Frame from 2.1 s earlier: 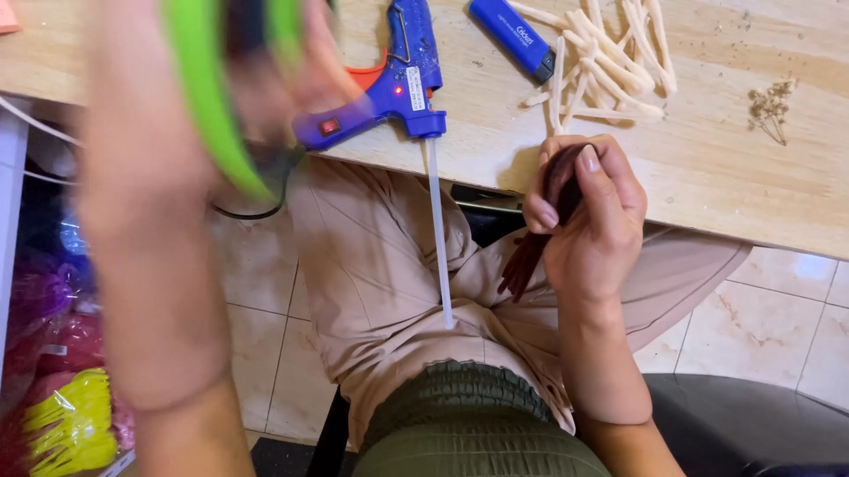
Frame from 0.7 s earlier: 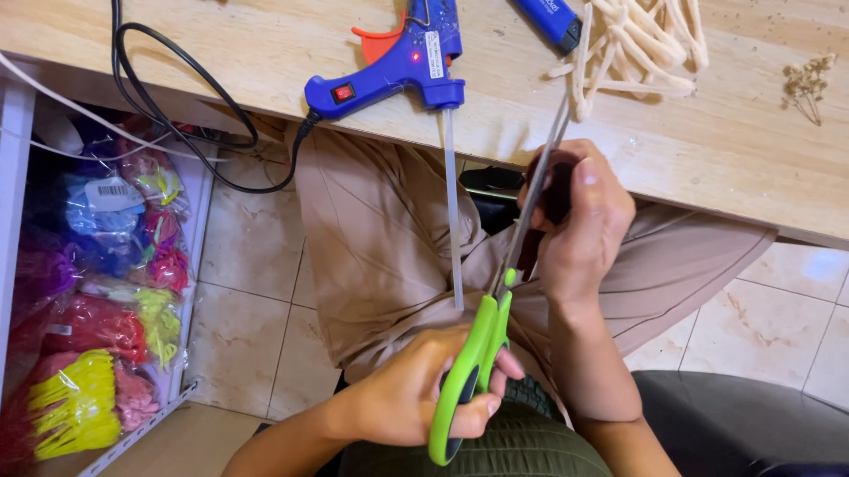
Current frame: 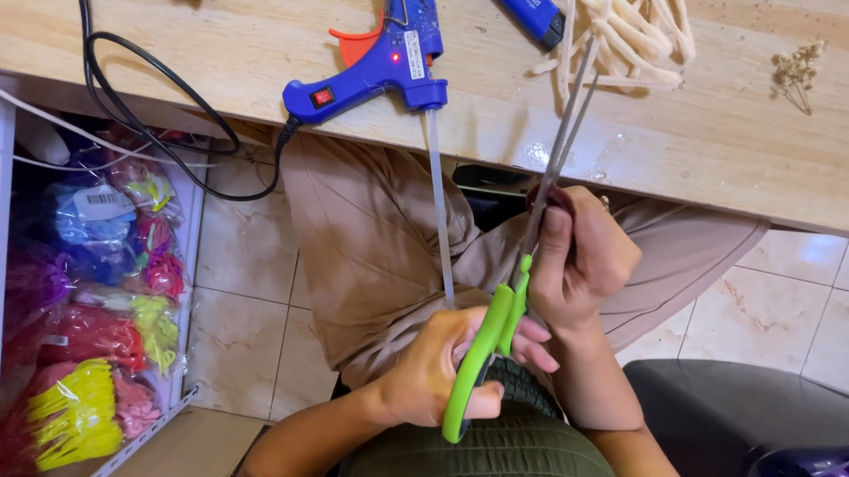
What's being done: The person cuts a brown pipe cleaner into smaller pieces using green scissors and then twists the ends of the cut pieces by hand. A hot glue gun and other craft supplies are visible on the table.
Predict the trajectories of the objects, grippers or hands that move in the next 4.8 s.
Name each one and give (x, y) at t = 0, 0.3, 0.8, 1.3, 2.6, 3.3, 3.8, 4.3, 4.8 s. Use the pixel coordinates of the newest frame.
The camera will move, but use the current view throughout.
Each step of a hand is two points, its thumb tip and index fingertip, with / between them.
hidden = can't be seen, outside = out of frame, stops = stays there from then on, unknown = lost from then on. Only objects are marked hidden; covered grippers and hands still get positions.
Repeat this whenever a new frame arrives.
green-handled scissors: (515, 278) (525, 283) (524, 270) (527, 270) (648, 90) (635, 86) (647, 59) (656, 66) (655, 67)
bundle of brown pipe cleaners: (550, 201) (560, 210) (561, 208) (564, 215) (797, 126) (759, 125) (754, 126) (750, 127) (773, 118)
bundle of brown pipe cleaners: hidden hidden hidden hidden hidden (725, 150) (715, 154) (722, 149) (742, 157)
left hand: (497, 397)/(541, 340) (506, 394)/(545, 346) (501, 393)/(548, 331) (498, 399)/(556, 330) (600, 165)/(545, 144) (525, 116)/(535, 123) (535, 100)/(560, 107) (556, 85)/(576, 92) (711, 142)/(738, 125)
right hand: (561, 212)/(535, 206) (578, 217)/(550, 213) (567, 216)/(539, 215) (571, 226)/(551, 231) (666, 143)/(684, 122) (739, 140)/(745, 135) (743, 140)/(743, 145) (773, 132)/(760, 139) (760, 141)/(742, 147)

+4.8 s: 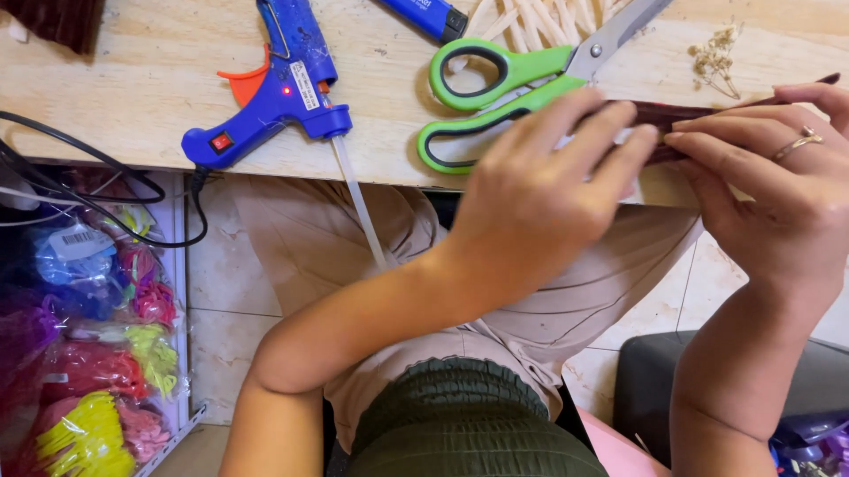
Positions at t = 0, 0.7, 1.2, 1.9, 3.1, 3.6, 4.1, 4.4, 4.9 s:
bundle of brown pipe cleaners: (670, 152) (662, 146) (670, 160) (556, 166) (526, 208) (525, 206) (518, 225) (517, 223) (554, 221)
left hand: (622, 148)/(644, 129) (568, 125)/(576, 151) (566, 151)/(549, 151) (485, 183)/(441, 207) (493, 253)/(482, 230) (506, 265)/(499, 224) (491, 254)/(487, 260) (491, 267)/(490, 270) (498, 92)/(497, 85)
right hand: (685, 135)/(670, 141) (691, 127)/(689, 124) (792, 175)/(771, 169) (569, 244)/(692, 151) (563, 195)/(528, 192) (563, 193)/(529, 192) (546, 195)/(516, 216) (553, 187)/(512, 212) (584, 207)/(545, 232)

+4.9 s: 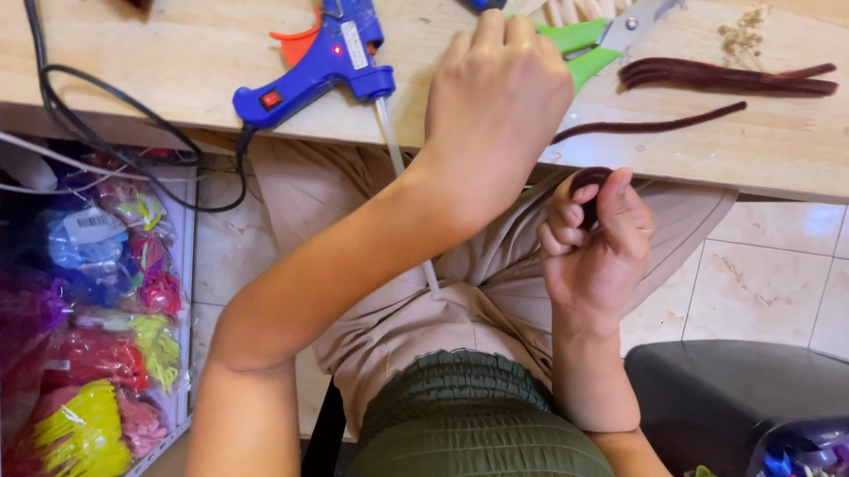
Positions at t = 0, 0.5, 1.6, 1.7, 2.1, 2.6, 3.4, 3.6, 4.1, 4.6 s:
green-handled scissors: (600, 44) (551, 38) (472, 318) (477, 304) (480, 298) (481, 308) (478, 290) (480, 292) (374, 269) (390, 255)
bundle of brown pipe cleaners: (588, 189) (598, 195) (533, 218) (518, 224) (505, 241) (498, 255) (488, 253) (494, 247) (497, 104) (510, 62)
left hand: (535, 65)/(533, 59) (483, 128)/(470, 112) (457, 415)/(476, 379) (462, 410)/(484, 373) (461, 405)/(496, 356) (468, 413)/(505, 354) (458, 385)/(492, 355) (466, 395)/(503, 347) (395, 381)/(440, 294) (399, 362)/(435, 292)
right hand: (619, 175)/(579, 200) (615, 189)/(591, 214) (562, 203)/(535, 242) (548, 213)/(521, 257) (531, 244)/(493, 260) (532, 261)/(492, 261) (513, 256)/(496, 271) (523, 252)/(494, 253) (501, 126)/(527, 125) (506, 145)/(569, 51)

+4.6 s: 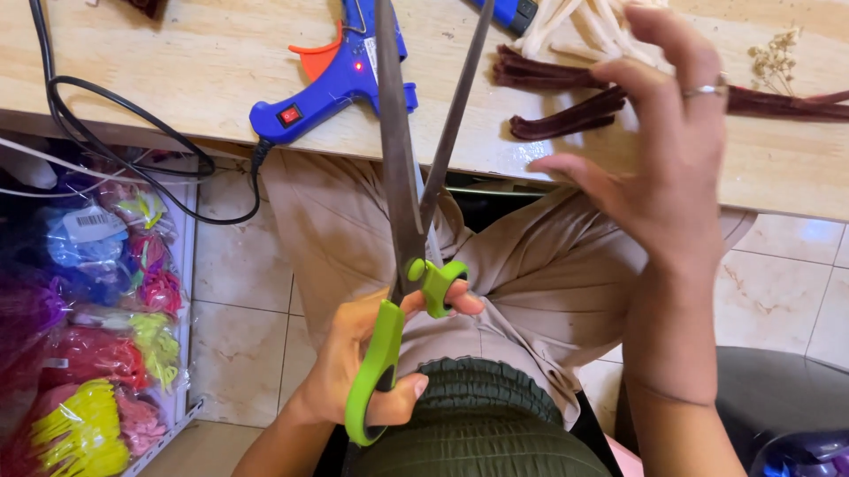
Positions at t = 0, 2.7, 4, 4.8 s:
green-handled scissors: (409, 272) (485, 268) (522, 180) (562, 198)
bundle of brown pipe cleaners: (763, 105) (755, 128) (541, 257) (553, 265)
left hand: (418, 383)/(455, 311) (481, 385)/(510, 316) (506, 265)/(489, 209) (505, 278)/(482, 251)
right hand: (532, 162)/(601, 68) (774, 137)/(786, 99) (574, 261)/(556, 244) (544, 266)/(524, 257)

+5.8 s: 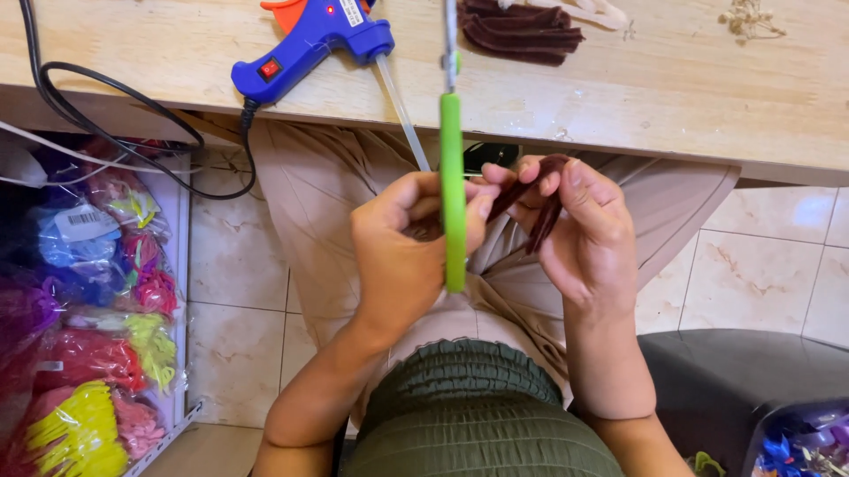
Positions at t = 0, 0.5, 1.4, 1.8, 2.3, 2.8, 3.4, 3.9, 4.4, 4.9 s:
green-handled scissors: (451, 106) (485, 302) (476, 274) (482, 272) (490, 270) (504, 260) (399, 241) outside outside outside
bundle of brown pipe cleaners: (544, 179) (565, 172) (519, 205) (520, 209) (524, 214) (531, 223) (568, 163) (613, 44) (613, 29) (613, 66)
left hand: (494, 204)/(478, 190) (465, 407)/(500, 365) (463, 395)/(500, 352) (467, 385)/(504, 339) (468, 384)/(514, 330) (487, 370)/(517, 334) (408, 305)/(423, 243) (189, 18)/(118, 41) outside/(101, 32) outside
right hand: (561, 177)/(540, 185) (598, 160)/(559, 199) (537, 215)/(506, 254) (537, 216)/(509, 264) (536, 225)/(514, 268) (545, 235)/(524, 273) (582, 194)/(563, 222) (574, 98)/(598, 76) (602, 93)/(617, 71) (642, 104)/(647, 104)

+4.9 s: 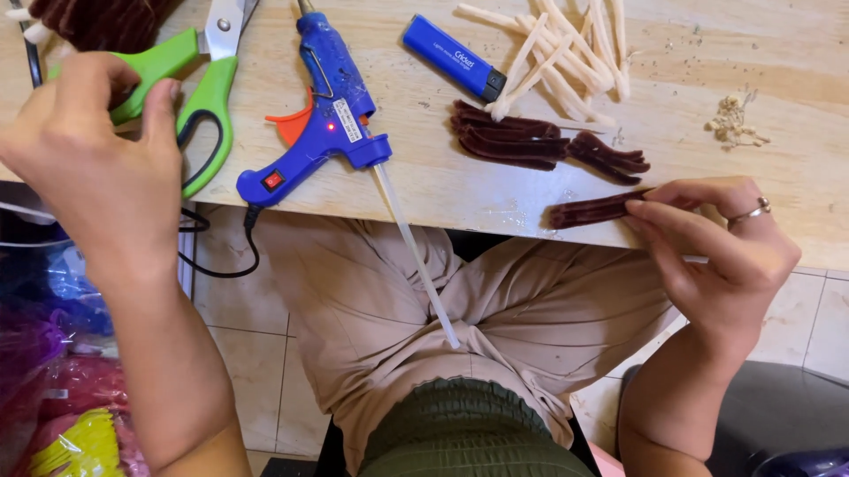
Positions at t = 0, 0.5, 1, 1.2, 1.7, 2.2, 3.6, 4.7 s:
bundle of brown pipe cleaners: (604, 186) (606, 164) stops
short brown pipe cleaner piece: hidden hidden (610, 210) (605, 209) (562, 257) (538, 285) (539, 319) (531, 306)
left hand: (174, 86)/(127, 90) (452, 205)/(466, 194) (566, 183)/(568, 209) (576, 188)/(578, 205) (544, 247)/(525, 258) (516, 284)/(493, 301) (528, 333)/(524, 333) (520, 306)/(529, 316)
right hand: (634, 204)/(639, 205) (660, 188)/(647, 201) (643, 207)/(649, 224) (614, 202)/(618, 201) (581, 235)/(582, 238) (560, 270)/(559, 275) (548, 310)/(556, 308) (542, 294)/(541, 290)

